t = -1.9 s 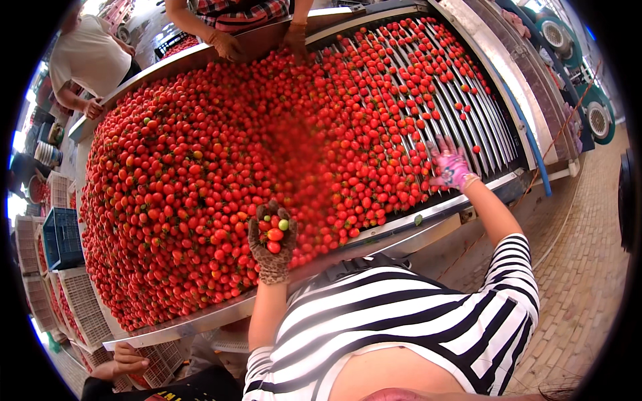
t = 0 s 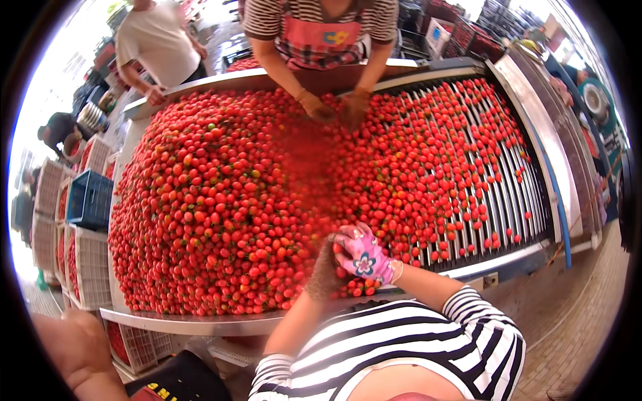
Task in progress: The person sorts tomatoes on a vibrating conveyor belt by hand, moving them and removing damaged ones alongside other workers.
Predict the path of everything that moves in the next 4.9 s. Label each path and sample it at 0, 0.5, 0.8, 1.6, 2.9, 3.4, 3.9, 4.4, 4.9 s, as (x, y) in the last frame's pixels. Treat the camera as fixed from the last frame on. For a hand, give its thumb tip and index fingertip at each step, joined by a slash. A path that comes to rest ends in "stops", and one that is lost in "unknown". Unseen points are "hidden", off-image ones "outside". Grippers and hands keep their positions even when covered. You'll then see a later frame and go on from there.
handful of red and green cherry tomatoes: hidden (324, 266) (308, 265) (279, 272) (231, 363) hidden hidden hidden hidden
left hand: (347, 253)/(344, 228) (298, 253)/(321, 252) (279, 248)/(304, 242) (251, 261)/(268, 253) (216, 365)/(220, 357) (120, 332)/(120, 325) (116, 340)/(98, 313) (115, 371)/(115, 299) (283, 249)/(307, 240)
right hand: (337, 256)/(335, 239) (448, 198)/(461, 185) (383, 204)/(399, 186) (416, 166)/(430, 154) (343, 272)/(338, 244) (422, 204)/(428, 193) (446, 212)/(453, 203) (410, 241)/(412, 235) (441, 215)/(444, 211)

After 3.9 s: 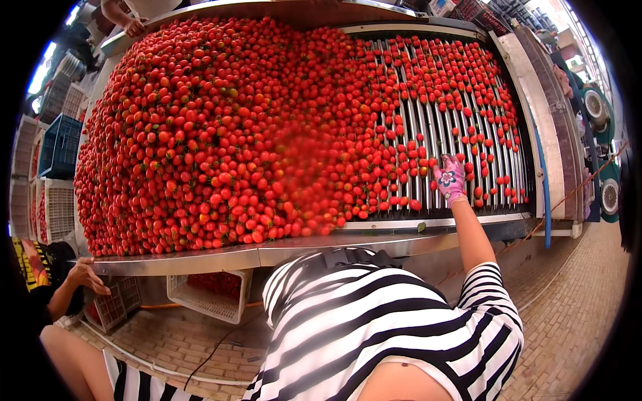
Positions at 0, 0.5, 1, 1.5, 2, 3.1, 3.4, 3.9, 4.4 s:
right hand: (436, 165)/(444, 157) (393, 189)/(396, 183) (430, 168)/(433, 165) (352, 179)/(356, 154) (369, 203)/(381, 166) (329, 142)/(330, 135) (357, 146)/(368, 128) (338, 166)/(352, 147) (346, 104)/(345, 105)

